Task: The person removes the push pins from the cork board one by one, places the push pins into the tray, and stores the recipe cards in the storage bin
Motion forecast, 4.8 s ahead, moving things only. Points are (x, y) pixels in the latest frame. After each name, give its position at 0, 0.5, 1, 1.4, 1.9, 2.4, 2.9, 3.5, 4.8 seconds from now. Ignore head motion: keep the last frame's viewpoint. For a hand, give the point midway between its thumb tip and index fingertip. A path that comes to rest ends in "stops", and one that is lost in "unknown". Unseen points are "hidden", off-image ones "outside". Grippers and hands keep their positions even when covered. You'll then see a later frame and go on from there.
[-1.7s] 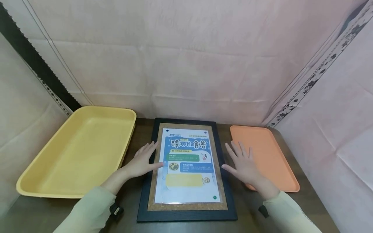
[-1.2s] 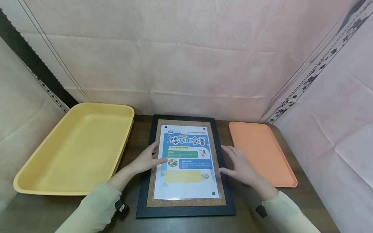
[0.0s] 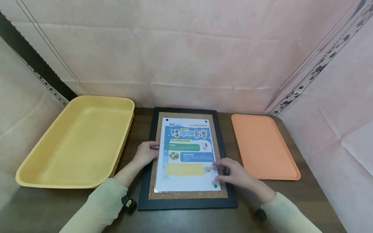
right hand: (212, 173) (212, 183) (211, 187) (212, 187) (212, 185) (217, 170) (236, 146) (258, 132) (251, 139)

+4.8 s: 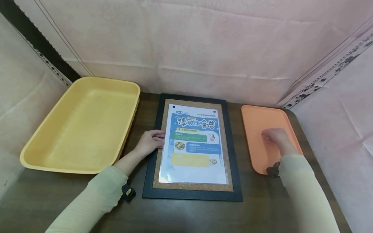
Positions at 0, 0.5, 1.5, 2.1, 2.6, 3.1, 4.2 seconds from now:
right hand: (262, 134) (263, 116) (222, 104) (214, 111) (214, 113) (214, 113) (219, 110)

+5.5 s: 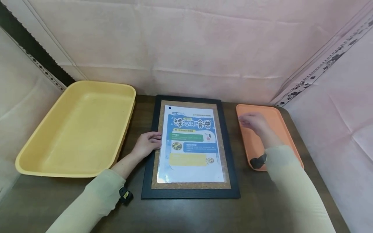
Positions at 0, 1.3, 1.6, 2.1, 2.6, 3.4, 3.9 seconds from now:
right hand: (239, 117) (256, 137) (256, 139) (256, 125) (223, 104) (178, 103) (171, 107)

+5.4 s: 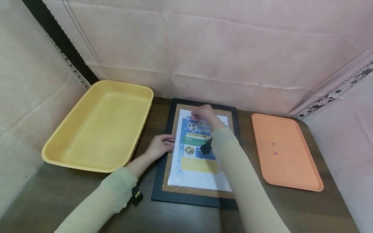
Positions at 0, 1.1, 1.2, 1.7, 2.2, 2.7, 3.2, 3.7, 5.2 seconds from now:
right hand: (191, 111) (214, 117) (218, 118) (238, 126) (259, 134) (272, 144) (278, 155) (278, 158) (256, 143)

